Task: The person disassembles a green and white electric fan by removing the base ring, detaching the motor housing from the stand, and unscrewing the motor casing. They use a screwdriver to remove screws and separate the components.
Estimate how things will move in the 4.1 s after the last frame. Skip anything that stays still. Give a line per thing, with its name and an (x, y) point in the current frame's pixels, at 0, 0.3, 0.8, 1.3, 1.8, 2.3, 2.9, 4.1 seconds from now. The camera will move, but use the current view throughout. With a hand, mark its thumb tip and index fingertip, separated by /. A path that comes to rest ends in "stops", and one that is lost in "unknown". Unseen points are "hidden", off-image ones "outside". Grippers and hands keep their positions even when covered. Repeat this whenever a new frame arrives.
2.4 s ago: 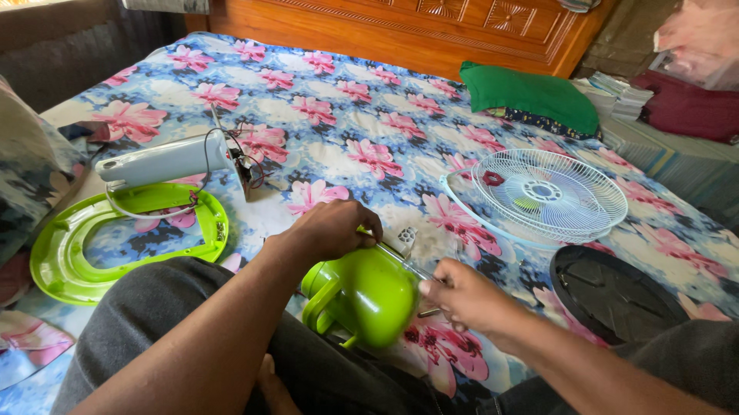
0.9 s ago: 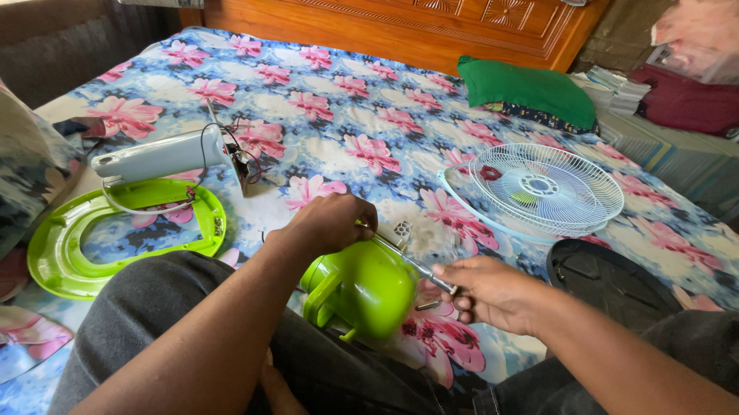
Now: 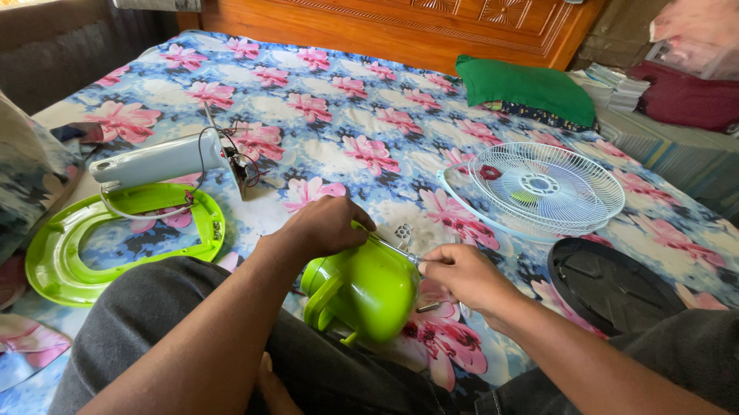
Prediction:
metal screwdriver: (410, 257) (415, 255) (415, 252) (431, 238) (429, 240) stops
left hand: (359, 240)/(368, 231) (363, 237)/(370, 232) (363, 236)/(371, 232) (370, 239)/(371, 229) (372, 233)/(371, 228) (370, 233)/(373, 228) (367, 239)/(372, 234) (311, 173)/(306, 177)
right hand: (423, 269)/(422, 273) (425, 262)/(425, 260) (423, 268)/(422, 245) (433, 256)/(436, 234) (430, 259)/(431, 244) (425, 262)/(426, 247) stops

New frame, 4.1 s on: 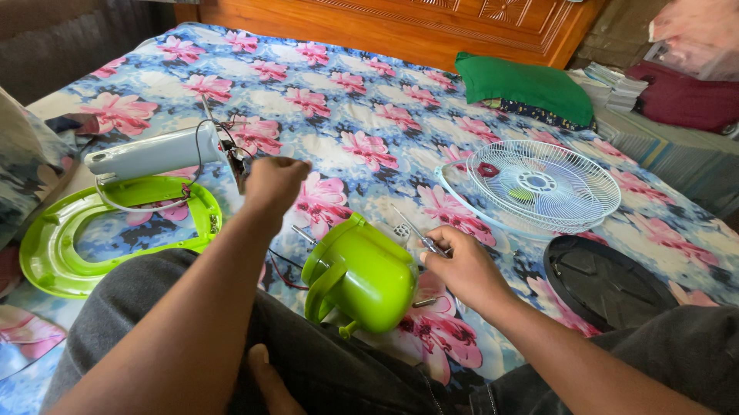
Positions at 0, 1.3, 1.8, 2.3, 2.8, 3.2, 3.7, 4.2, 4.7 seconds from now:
metal screwdriver: (424, 237) (453, 242) (463, 237) (467, 236) (461, 246) (474, 235) (528, 239) (489, 234) (474, 127)
green motor cover with handle: (367, 279) (397, 225) (404, 214) (408, 215) (400, 227) (412, 220) (461, 231) (445, 202) (438, 154)
black fan motor with green plate and white bracket: (386, 229) (375, 185) (348, 182) (350, 188) (348, 197) (339, 185) (318, 169) (311, 161) (304, 141)
small green oscillation knob: (346, 330) (378, 276) hidden hidden hidden hidden (380, 188) (376, 172) (367, 154)
left hand: (309, 168)/(304, 173) (367, 174)/(379, 203) (332, 149)/(365, 170) (336, 150)/(370, 169) (339, 165)/(376, 187) (309, 153)/(348, 171) (273, 146)/(315, 153) (259, 145)/(307, 150) (256, 122)/(300, 129)
right hand: (421, 254)/(425, 245) (420, 229)/(421, 240) (432, 221)/(432, 234) (444, 213)/(439, 230) (441, 209)/(445, 252) (447, 212)/(446, 230) (494, 214)/(492, 232) (478, 187)/(458, 224) (447, 156)/(477, 130)

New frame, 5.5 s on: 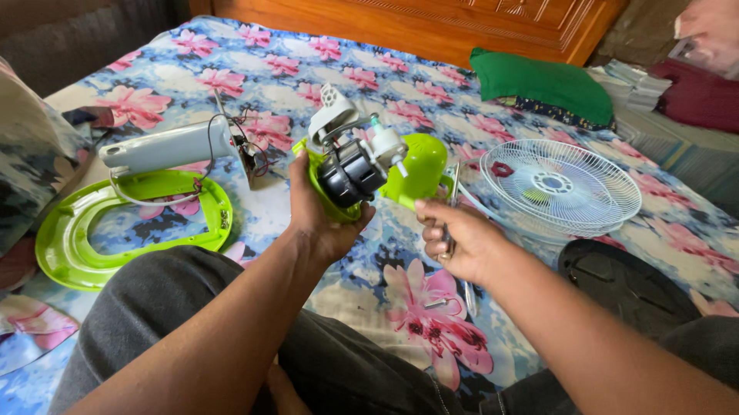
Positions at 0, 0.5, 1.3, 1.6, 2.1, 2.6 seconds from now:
metal screwdriver: (451, 210) (486, 273) (505, 226) (505, 225) (478, 250) (470, 247)
black fan motor with green plate and white bracket: (350, 173) (342, 165) (401, 212) (406, 225) (404, 221) (402, 214)
small green oscillation knob: (408, 203) (459, 288) (452, 314) stops
left hand: (298, 154)/(345, 159) (291, 142)/(342, 151) (373, 167)/(399, 195) (394, 183)/(407, 201) (377, 176)/(400, 202) (366, 169)/(399, 193)
right hand: (421, 203)/(425, 207) (471, 293)/(468, 290) (483, 210)/(468, 216) (481, 210)/(464, 216) (465, 223)/(452, 235) (465, 203)/(452, 216)

